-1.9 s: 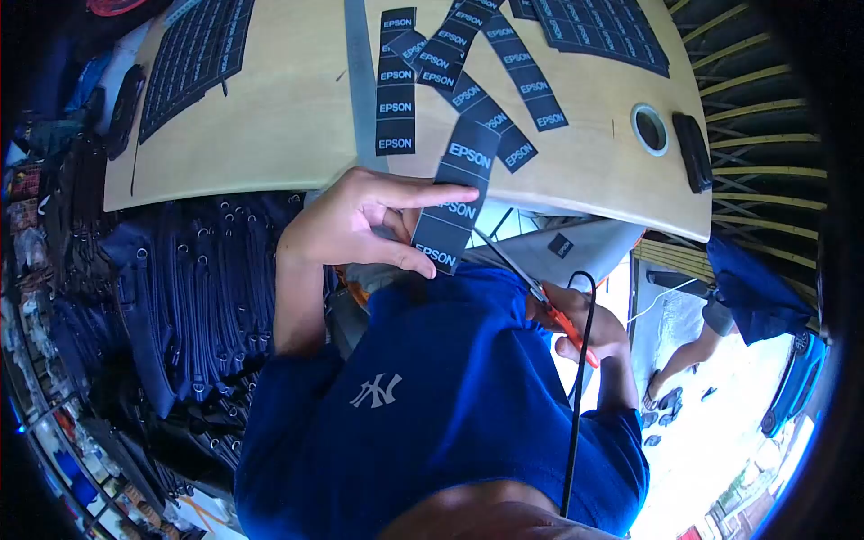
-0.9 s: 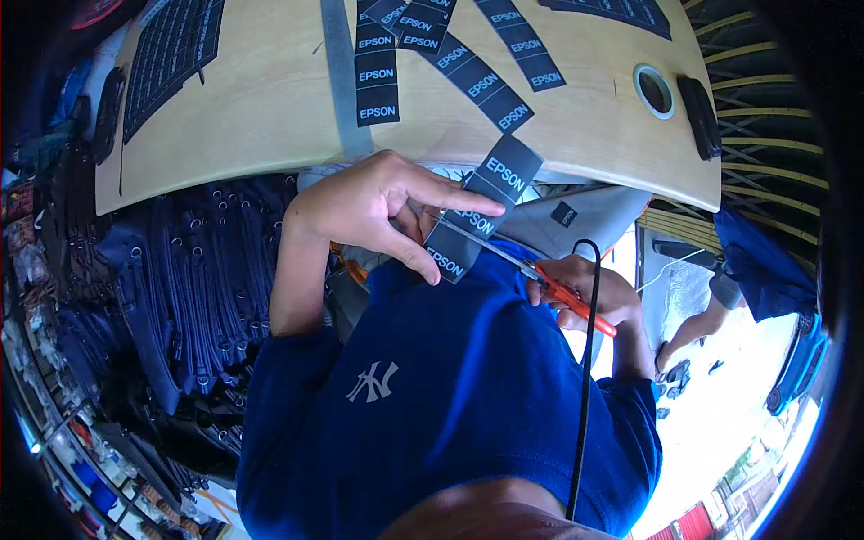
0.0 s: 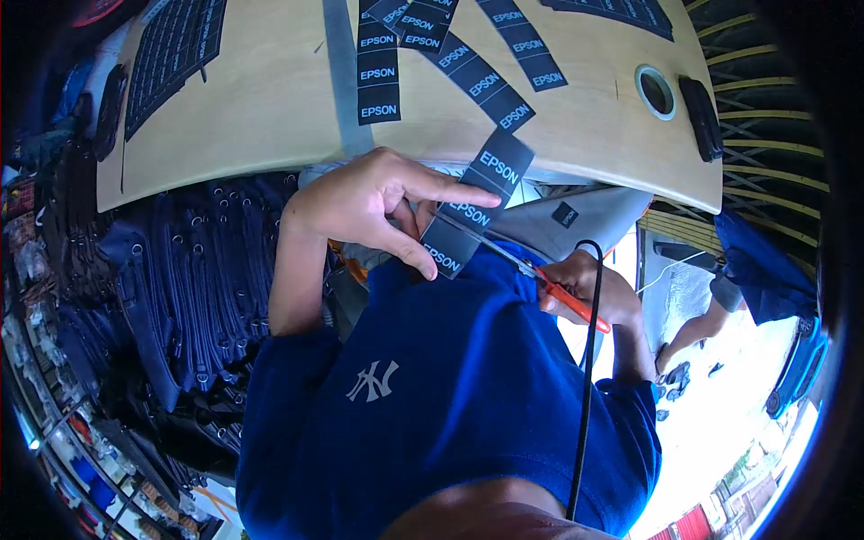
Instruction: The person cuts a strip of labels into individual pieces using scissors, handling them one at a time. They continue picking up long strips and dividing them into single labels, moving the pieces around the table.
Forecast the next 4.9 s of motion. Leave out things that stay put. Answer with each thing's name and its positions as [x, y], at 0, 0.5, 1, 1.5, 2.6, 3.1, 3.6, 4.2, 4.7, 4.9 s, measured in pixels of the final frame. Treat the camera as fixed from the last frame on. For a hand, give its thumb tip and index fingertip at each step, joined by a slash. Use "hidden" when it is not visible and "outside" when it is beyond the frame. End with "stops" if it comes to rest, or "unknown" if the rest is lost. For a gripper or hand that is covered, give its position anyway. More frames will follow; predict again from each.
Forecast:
orange-handled scissors: [531, 270] [534, 265] [532, 240] [507, 226] [555, 166] [543, 143] [558, 208] [547, 276] stops
short black EPSON label strip: [478, 204] outside outside outside outside [479, 142] [442, 163] [477, 217] [483, 233] [484, 232]
left hand: [427, 273]/[496, 203] [402, 66]/outside outside outside [459, 28]/outside [479, 187]/[493, 135] [443, 201]/[462, 122] [455, 255]/[512, 189] [461, 269]/[523, 206] [461, 270]/[525, 207]
right hand: [534, 315]/[551, 300] [536, 306]/[557, 295] [522, 284]/[535, 270] [496, 273]/[507, 259] [517, 226]/[519, 207] [495, 181]/[504, 180] [563, 275]/[531, 233] [569, 336]/[548, 301] [559, 333]/[548, 300] [558, 332]/[548, 301]

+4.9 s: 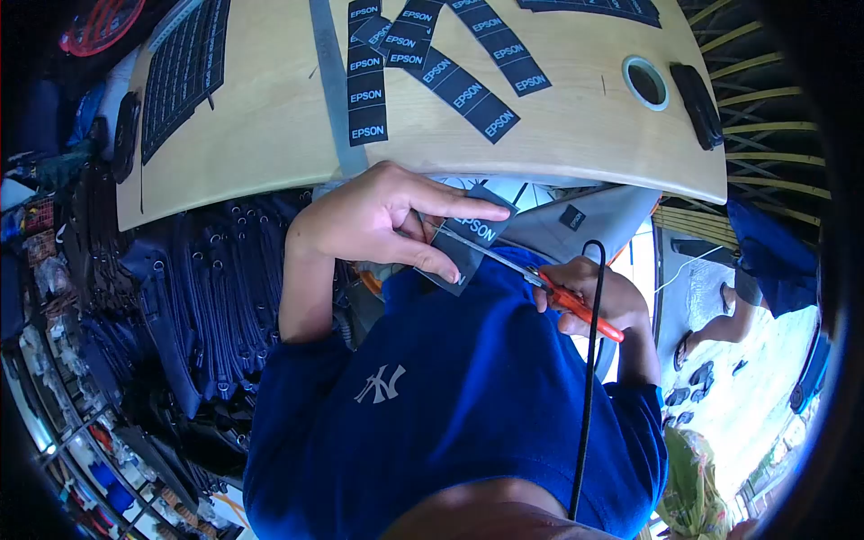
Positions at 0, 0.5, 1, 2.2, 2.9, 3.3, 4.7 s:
orange-handled scissors: [536, 278] [536, 279] [538, 270] [510, 247] [500, 242] [500, 241] [506, 214]
short black EPSON label strip: [467, 239] [465, 237] [453, 215] hidden hidden hidden hidden
long black EPSON label strip: hidden hidden hidden outside outside [399, 6] [469, 213]
long black EPSON label strip: [417, 16] [417, 16] [417, 16] [417, 16] [417, 16] outside [420, 11]
left hand: [448, 277]/[505, 213] [447, 272]/[503, 208] [433, 255]/[484, 193] [424, 35]/[417, 20] [398, 12]/[395, 0] [411, 20]/[410, 9] [455, 216]/[456, 158]
right hand: [551, 335]/[546, 305] [539, 322]/[552, 304] [536, 312]/[559, 299] [516, 285]/[536, 264] [503, 279]/[525, 249] [501, 276]/[522, 249] [467, 251]/[481, 235]

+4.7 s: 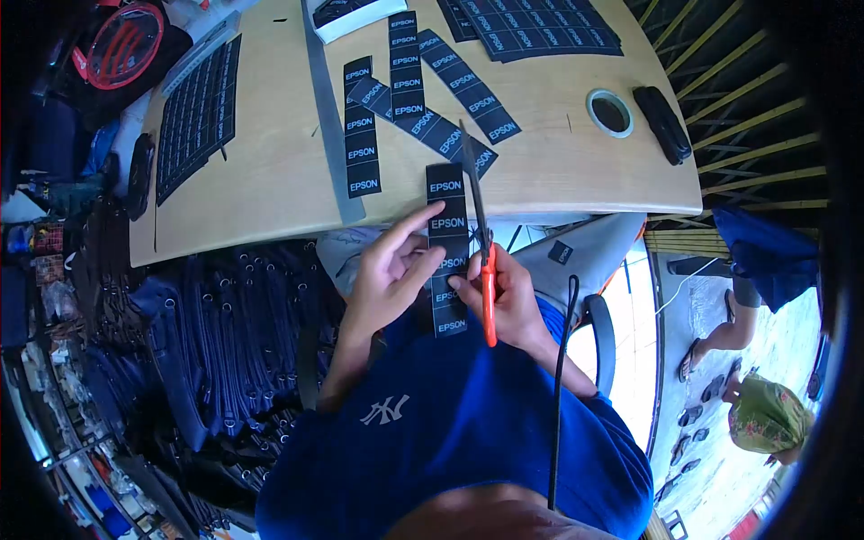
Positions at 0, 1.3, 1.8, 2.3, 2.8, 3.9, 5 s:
orange-handled scissors: [486, 251] [529, 320] [529, 319] [528, 319] [524, 314] [504, 289] [502, 186]
long black EPSON label strip: [448, 250] [422, 288] [443, 291] [444, 292] [440, 289] [342, 57] [429, 190]
left hand: [440, 255]/[438, 205] [413, 310]/[446, 238] [427, 321]/[474, 252] [427, 322]/[477, 255] [422, 318]/[470, 250] [344, 65]/outside [426, 235]/[385, 149]
right hand: [453, 286]/[465, 271] [538, 383]/[530, 338] [532, 372]/[533, 342] [525, 358]/[538, 346] [524, 352]/[544, 342] [481, 344]/[493, 315] [441, 227]/[456, 209]

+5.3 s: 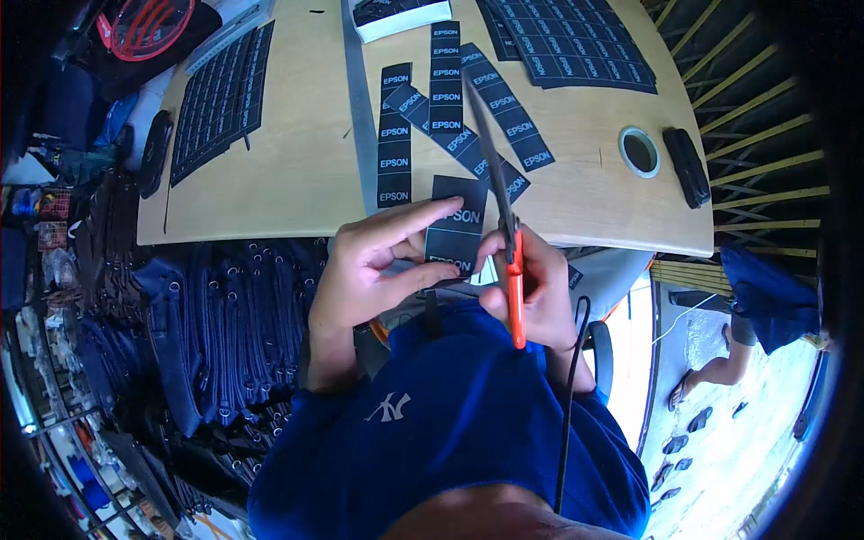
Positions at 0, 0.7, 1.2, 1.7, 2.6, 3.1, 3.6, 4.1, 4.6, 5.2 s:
orange-handled scissors: [510, 232] [527, 325] [523, 328] [522, 327] [522, 323] [515, 326] [518, 319] [524, 231] [525, 234] [533, 302]
long black EPSON label strip: [455, 232] [421, 272] [441, 292] [437, 296] [436, 289] [405, 223] [383, 32] [462, 225] [474, 251] [430, 249]
left hand: [448, 270]/[451, 200] [410, 289]/[450, 218] [429, 311]/[484, 248] [431, 311]/[488, 248] [424, 300]/[481, 238] [409, 221]/[450, 149] [385, 11]/outside [462, 211]/[474, 115] [469, 271]/[474, 212] [422, 269]/[446, 192]
right hand: [466, 293]/[484, 251] [532, 379]/[523, 342] [541, 372]/[522, 349] [535, 367]/[524, 353] [512, 347]/[540, 352] [509, 360]/[539, 354] [506, 352]/[536, 350] [472, 280]/[507, 249] [476, 256]/[494, 250] [508, 361]/[530, 301]

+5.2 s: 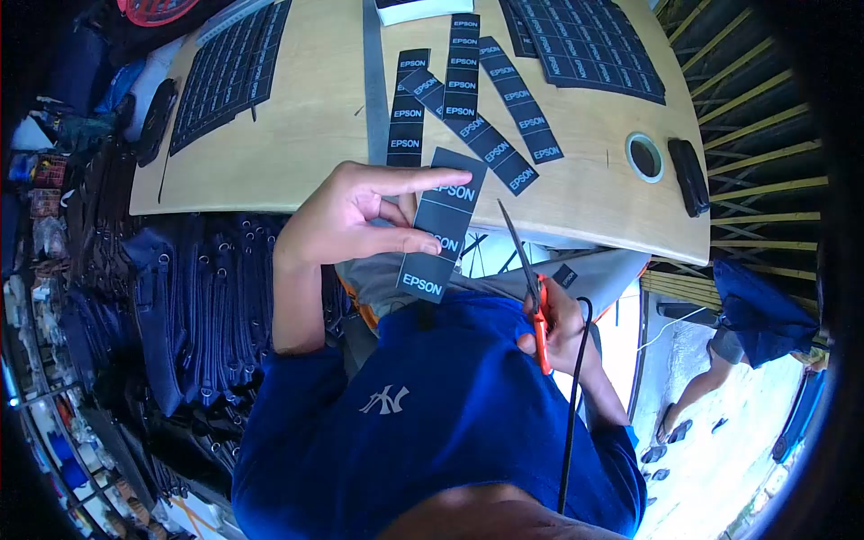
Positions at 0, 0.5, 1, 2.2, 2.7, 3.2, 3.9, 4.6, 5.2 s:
orange-handled scissors: [535, 293] [531, 319] [531, 321] [530, 315] [527, 311] [526, 316] [531, 295] [550, 230] [544, 293]
long black EPSON label strip: [441, 227] [445, 250] [455, 276] [461, 272] [458, 267] [440, 218] [416, 22] [497, 221] [462, 210]
left hand: [431, 246]/[463, 172] [428, 274]/[479, 209] [437, 298]/[500, 247] [442, 292]/[505, 242] [442, 286]/[501, 237] [430, 227]/[482, 170] [414, 18]/outside [490, 263]/[503, 210] [439, 243]/[468, 176]
right hand: [508, 350]/[530, 293] [527, 369]/[530, 329] [537, 362]/[532, 346] [529, 345]/[537, 348] [522, 340]/[541, 347] [519, 347]/[548, 348] [513, 340]/[519, 323] [498, 238]/[513, 241] [547, 341]/[533, 308]

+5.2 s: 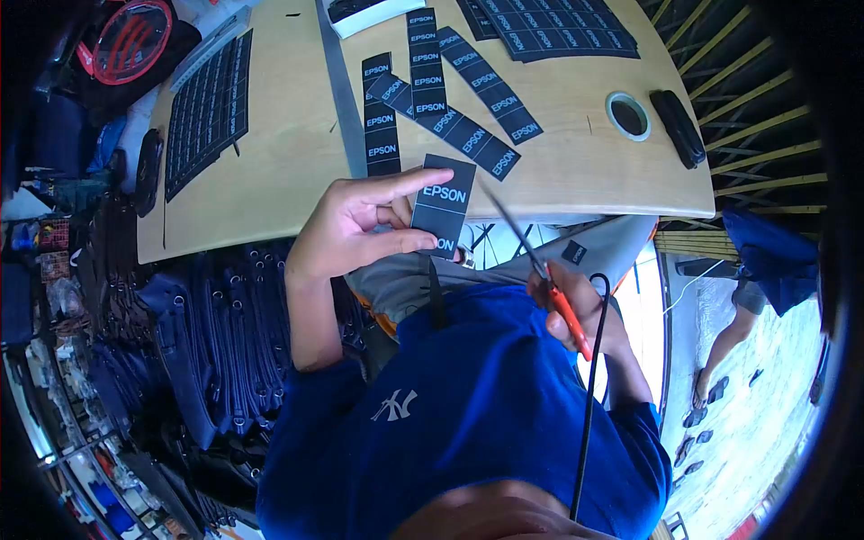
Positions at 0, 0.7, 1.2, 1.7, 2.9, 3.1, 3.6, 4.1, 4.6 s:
orange-handled scissors: [544, 275] [528, 291] [530, 291] [529, 290] [530, 292] [530, 289] [520, 281] [525, 282] [592, 226]
long black EPSON label strip: [441, 207] [470, 247] [471, 243] [469, 244] outside outside hidden hidden hidden
long black EPSON label strip: [490, 85] [490, 85] [490, 85] [490, 85] [490, 85] [490, 85] [490, 85] [499, 86] [542, 191]
left hand: [424, 243]/[440, 171] [443, 280]/[488, 224] [443, 278]/[490, 222] [441, 277]/[487, 221] outside [359, 0]/outside [460, 102]/[449, 64] [510, 104]/[494, 74] [495, 214]/[539, 197]
right hand: [551, 325]/[538, 292] [542, 339]/[537, 320] [536, 333]/[542, 323] [534, 326]/[550, 324] [522, 328]/[553, 324] [525, 325]/[556, 325] [513, 314]/[539, 315] [516, 316]/[535, 316] [555, 272]/[555, 221]

